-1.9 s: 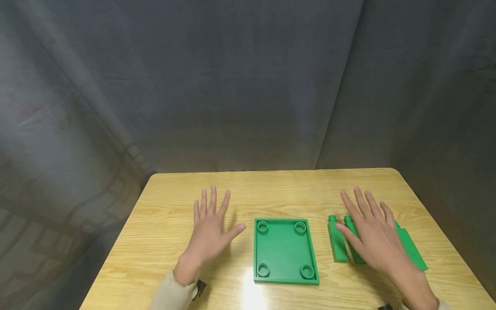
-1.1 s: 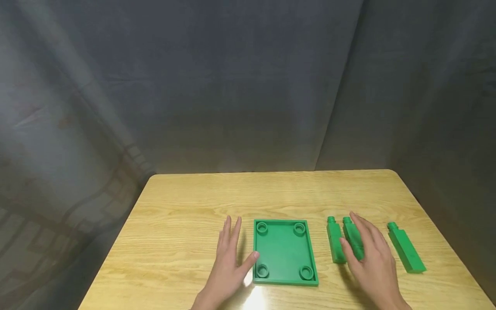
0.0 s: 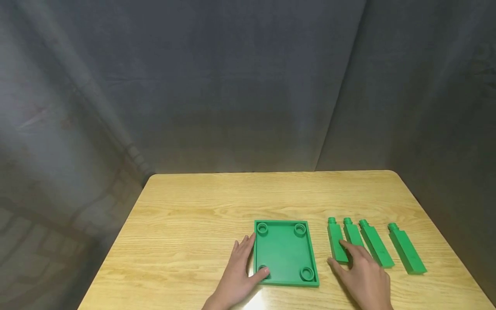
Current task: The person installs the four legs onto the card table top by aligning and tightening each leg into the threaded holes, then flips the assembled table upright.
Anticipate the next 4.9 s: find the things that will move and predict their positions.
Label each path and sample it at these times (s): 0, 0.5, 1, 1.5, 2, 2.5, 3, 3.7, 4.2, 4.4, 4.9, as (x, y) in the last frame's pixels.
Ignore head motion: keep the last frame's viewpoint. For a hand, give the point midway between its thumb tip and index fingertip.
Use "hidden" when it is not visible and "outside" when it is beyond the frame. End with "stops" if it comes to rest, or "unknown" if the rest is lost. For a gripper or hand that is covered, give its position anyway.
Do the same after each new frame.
green square table leg: (337, 240) (338, 240) (339, 240) (341, 238) (340, 237) (319, 222) (290, 215) (265, 213) stops
right hand: (340, 253) (342, 253) (352, 248) (362, 238) (357, 234) (328, 215) (296, 204) (270, 202) (265, 206) stops

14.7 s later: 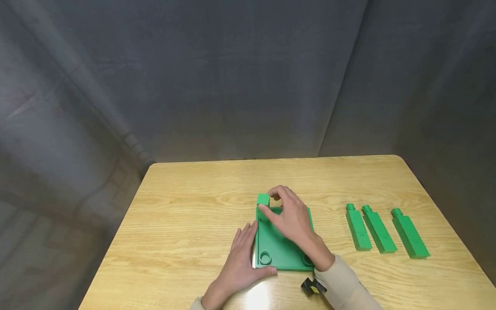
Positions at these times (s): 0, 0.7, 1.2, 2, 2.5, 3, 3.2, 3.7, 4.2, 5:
green square table leg: (358, 227) (358, 227) (358, 227) (358, 227) (356, 228) (355, 227) (354, 227) (357, 225) (354, 223) (336, 214)
right hand: (267, 202) (320, 215) (349, 221) (364, 231) (364, 235) (363, 236) (364, 236) (370, 231) (372, 224) (349, 208)

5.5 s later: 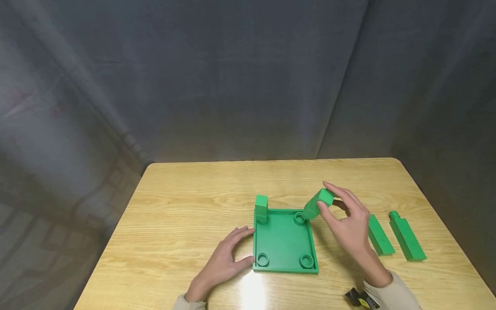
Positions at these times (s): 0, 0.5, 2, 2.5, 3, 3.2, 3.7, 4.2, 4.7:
green square table leg: (318, 204) (308, 204) (304, 207) stops
right hand: (327, 196) (314, 194) (311, 199) (314, 201) (310, 199) (309, 200) (313, 201) (314, 198) (310, 198)

